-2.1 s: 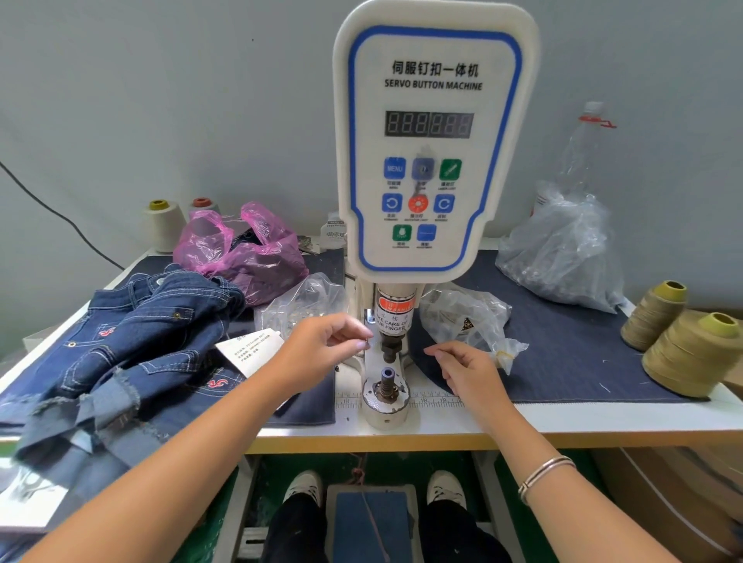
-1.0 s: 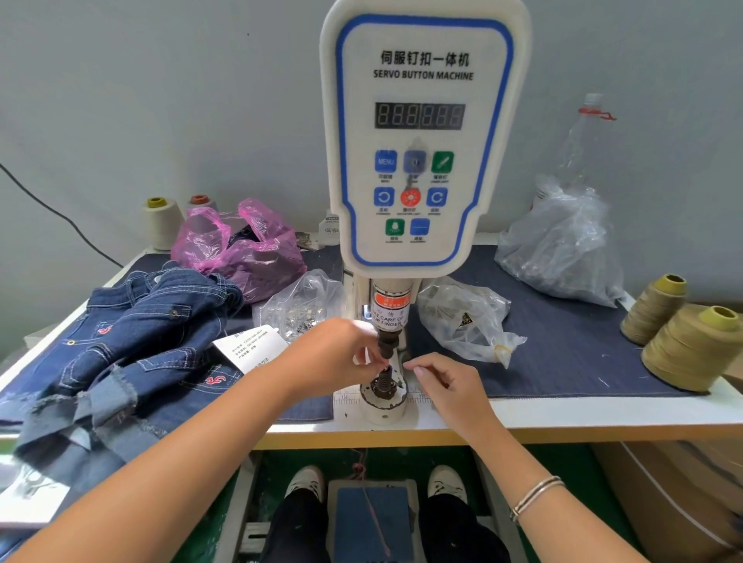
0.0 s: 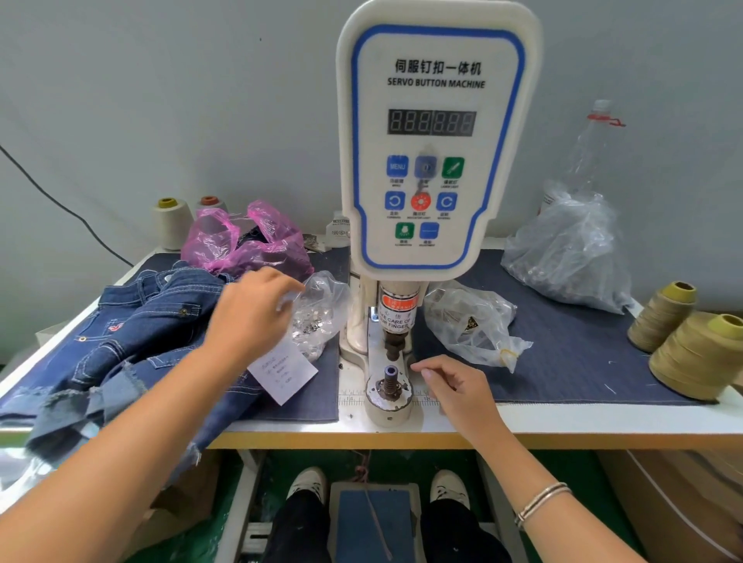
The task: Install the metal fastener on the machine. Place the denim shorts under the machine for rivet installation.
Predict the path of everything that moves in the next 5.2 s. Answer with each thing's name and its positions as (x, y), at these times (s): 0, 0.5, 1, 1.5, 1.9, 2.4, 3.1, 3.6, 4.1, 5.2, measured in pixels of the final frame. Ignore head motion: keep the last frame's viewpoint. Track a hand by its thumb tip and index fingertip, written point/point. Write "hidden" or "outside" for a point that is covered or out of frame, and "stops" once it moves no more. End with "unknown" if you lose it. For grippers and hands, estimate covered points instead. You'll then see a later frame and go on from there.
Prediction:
blue denim shorts with white tag: (149, 362) (195, 364) (215, 377) (184, 404) (213, 413) (292, 432) (342, 449) (345, 455) (348, 457) (356, 433)
left hand: (291, 297)/(301, 284) (211, 263)/(213, 274) (191, 245)/(168, 253) (187, 245)/(157, 259) (197, 269)/(215, 256) (271, 320)/(284, 319) (357, 372)/(358, 372) (343, 383)/(366, 349) (364, 379)/(378, 387) (367, 338)/(374, 349)
right hand: (425, 371)/(411, 368) (452, 368)/(452, 395) (290, 378)/(308, 282) (313, 355)/(282, 364) (277, 414)/(278, 402) (359, 385)/(363, 388) (430, 417)/(444, 415) (405, 421)/(387, 405) (409, 416)/(388, 389) (409, 382)/(393, 355)

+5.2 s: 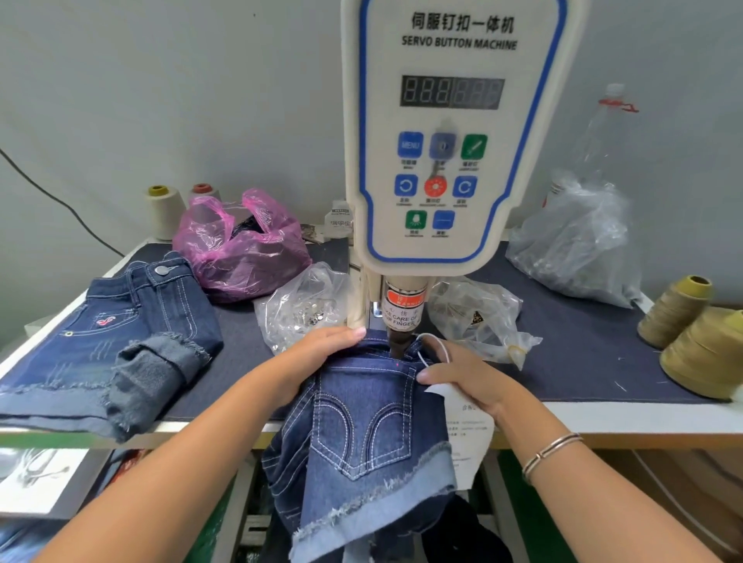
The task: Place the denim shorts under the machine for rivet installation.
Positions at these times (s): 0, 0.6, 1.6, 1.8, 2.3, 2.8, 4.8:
blue denim shorts with white tag: (358, 435) (358, 435) (359, 439) (359, 439) (359, 439) (360, 440) (542, 444)
left hand: (368, 334)/(376, 345) (362, 366)/(378, 346) (363, 367)/(380, 345) (362, 367)/(381, 344) (361, 367)/(381, 344) (361, 369)/(382, 346) (374, 454)/(382, 443)
right hand: (413, 381)/(396, 351) (416, 369)/(404, 324) stops

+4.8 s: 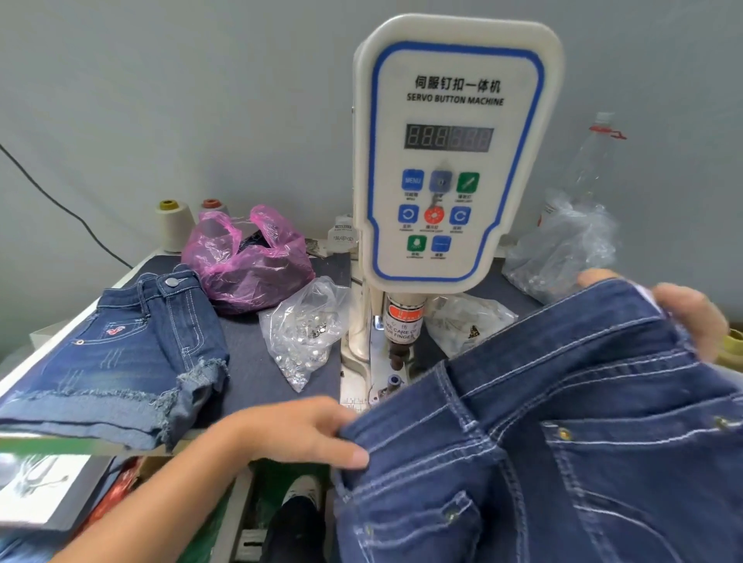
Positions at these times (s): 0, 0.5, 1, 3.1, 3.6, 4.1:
blue denim shorts with white tag: (534, 453) (402, 407) (330, 410) (140, 287) stops
left hand: (374, 461)/(382, 451) (336, 338)/(302, 345) (262, 389)/(334, 332) unknown

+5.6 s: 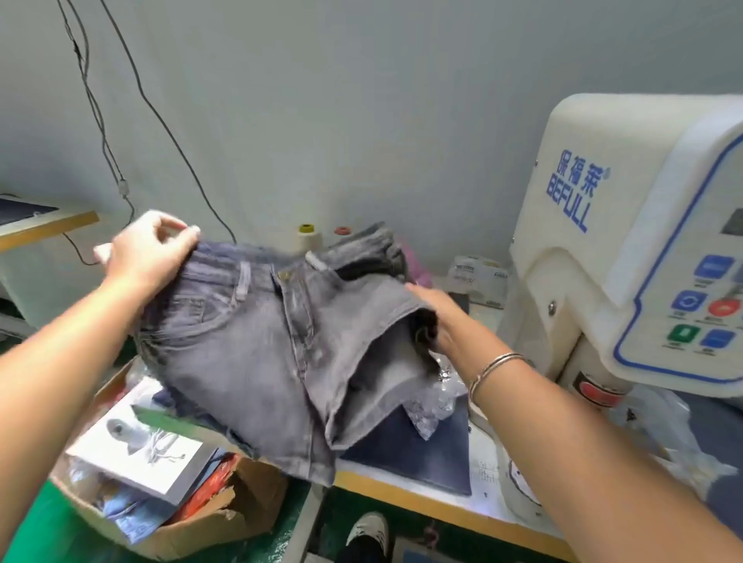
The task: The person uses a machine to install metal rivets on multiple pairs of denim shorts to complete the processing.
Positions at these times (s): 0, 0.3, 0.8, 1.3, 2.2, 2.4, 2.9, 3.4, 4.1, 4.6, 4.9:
grey denim shorts: (284, 348) (312, 389) (294, 389) (283, 388) (283, 380) (282, 380) (280, 384) (281, 383) (293, 386) stops
navy fabric strip: hidden hidden hidden (380, 282) (377, 288) (378, 286) (410, 233) (402, 250) (382, 312) (342, 333) (392, 394)
left hand: (198, 232)/(191, 236) (321, 324)/(317, 314) (328, 316)/(329, 321) (312, 323)/(312, 319) (313, 324)/(313, 318) (314, 324)/(314, 318) (312, 321)/(313, 319) (313, 321)/(315, 322) (331, 340)/(342, 348) (346, 471)/(345, 376) (333, 399)/(339, 418)
right hand: (398, 294)/(391, 299) (376, 325)/(403, 326) (332, 367)/(315, 358) (374, 315)/(373, 311) (385, 295)/(383, 300) (398, 295)/(386, 273) (425, 231)/(434, 207) (414, 207)/(414, 184) (392, 245)/(391, 218) (344, 269)/(335, 244) (422, 299)/(411, 300)

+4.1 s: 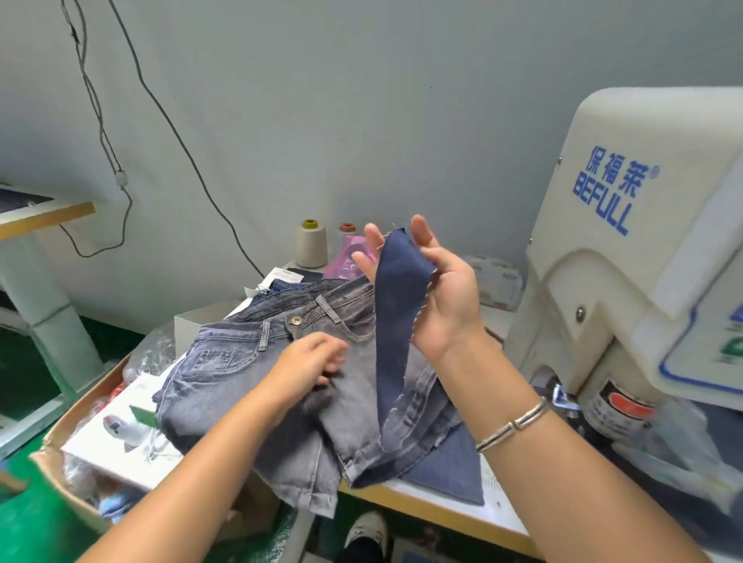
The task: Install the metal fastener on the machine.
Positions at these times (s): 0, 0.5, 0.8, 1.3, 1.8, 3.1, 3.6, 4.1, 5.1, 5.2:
navy fabric strip: (397, 313) (360, 337) (404, 400) (420, 348) (404, 387) (358, 390) (358, 391) (358, 393) (380, 410) (380, 410)
left hand: (339, 340)/(349, 349) (355, 478)/(354, 379) (342, 403)/(348, 423) (385, 407)/(387, 405) (363, 435)/(367, 447) (355, 368)/(350, 386) (356, 367)/(348, 386) (357, 367)/(348, 386) (579, 482)/(570, 471) (583, 480)/(571, 466)
right hand: (408, 243)/(409, 214) (360, 268)/(353, 241) (435, 300)/(426, 301) (429, 296)/(421, 293) (454, 348)/(452, 335) (469, 374)/(458, 369) (463, 371)/(457, 371) (465, 369)/(460, 378) (576, 461)/(598, 502) (578, 461)/(594, 498)

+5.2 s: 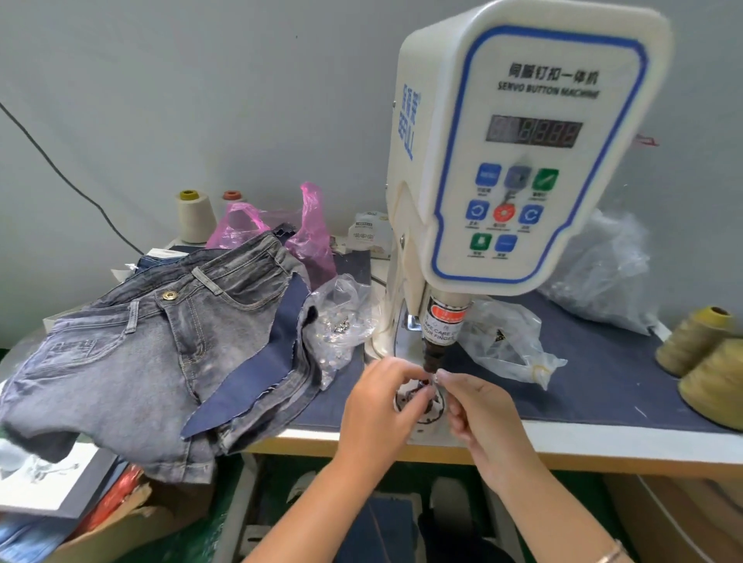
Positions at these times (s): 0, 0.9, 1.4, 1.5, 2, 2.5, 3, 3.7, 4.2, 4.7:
left hand: (433, 387)/(427, 379) (419, 372)/(418, 374) (425, 376)/(423, 377) (425, 375)/(421, 374) (424, 375)/(422, 376) (369, 360)/(380, 359) (362, 362)/(376, 365) stops
right hand: (433, 373)/(440, 399) (463, 364)/(456, 370) (475, 372)/(466, 372) (475, 373)/(466, 372) (469, 375)/(461, 378) (506, 317)/(505, 325) (495, 331)/(493, 327) (493, 331)/(495, 334) (499, 330)/(503, 334) (436, 363)/(439, 379)

